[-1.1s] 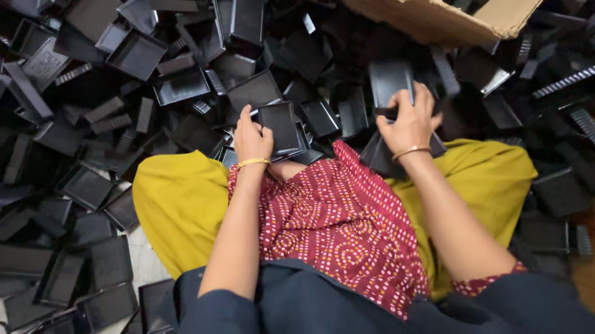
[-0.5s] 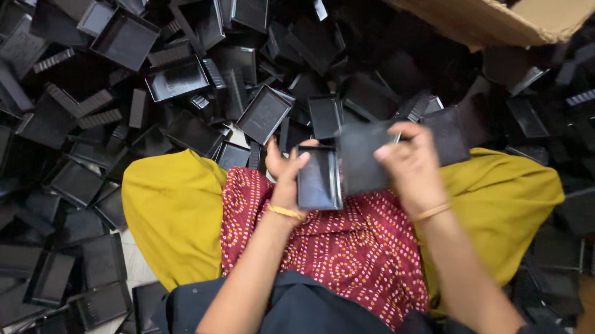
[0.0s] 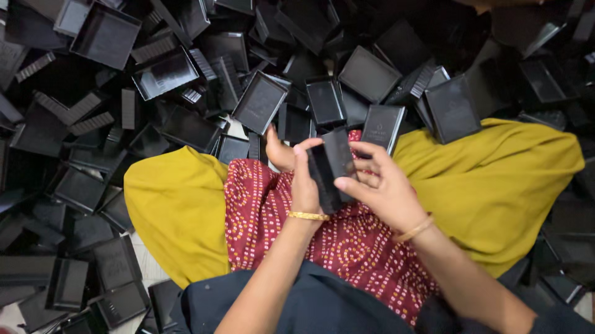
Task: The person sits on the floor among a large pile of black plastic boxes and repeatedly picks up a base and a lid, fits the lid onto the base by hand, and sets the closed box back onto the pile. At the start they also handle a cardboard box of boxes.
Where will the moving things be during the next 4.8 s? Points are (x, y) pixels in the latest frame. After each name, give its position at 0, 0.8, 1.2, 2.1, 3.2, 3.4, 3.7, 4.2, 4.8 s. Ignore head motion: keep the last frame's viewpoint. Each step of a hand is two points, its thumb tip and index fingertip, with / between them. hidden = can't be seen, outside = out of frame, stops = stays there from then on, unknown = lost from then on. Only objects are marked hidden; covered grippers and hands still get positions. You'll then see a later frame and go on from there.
black plastic box base: (322, 178) (366, 51) hidden hidden hidden hidden hidden hidden hidden
black plastic box lid: (340, 165) (373, 45) hidden hidden hidden hidden hidden hidden hidden
black plastic box base: (259, 102) (259, 102) (282, 127) (324, 183) hidden hidden hidden hidden hidden
black plastic box lid: (382, 129) (382, 129) (375, 140) (335, 183) hidden hidden hidden hidden hidden
black plastic box base: hidden hidden (257, 99) (257, 99) (261, 106) (272, 109) (300, 128) (338, 157) (321, 149)
black plastic box lid: hidden hidden hidden hidden (317, 129) (350, 77) (325, 116) (376, 131) (331, 146)
left hand: (294, 149)/(319, 142) (288, 119)/(279, 113) (267, 122)/(263, 102) (295, 130)/(329, 141) (265, 137)/(250, 122) (282, 144)/(262, 118) (323, 144)/(307, 104) (349, 164)/(353, 133) (297, 115)/(323, 99)
right hand: (340, 185)/(350, 146) (396, 97)/(409, 76) (391, 142)/(350, 126) (337, 190)/(331, 175) (330, 122)/(320, 100) (378, 94)/(377, 68) (351, 162)/(338, 138) (375, 146)/(354, 136) (324, 178)/(340, 131)

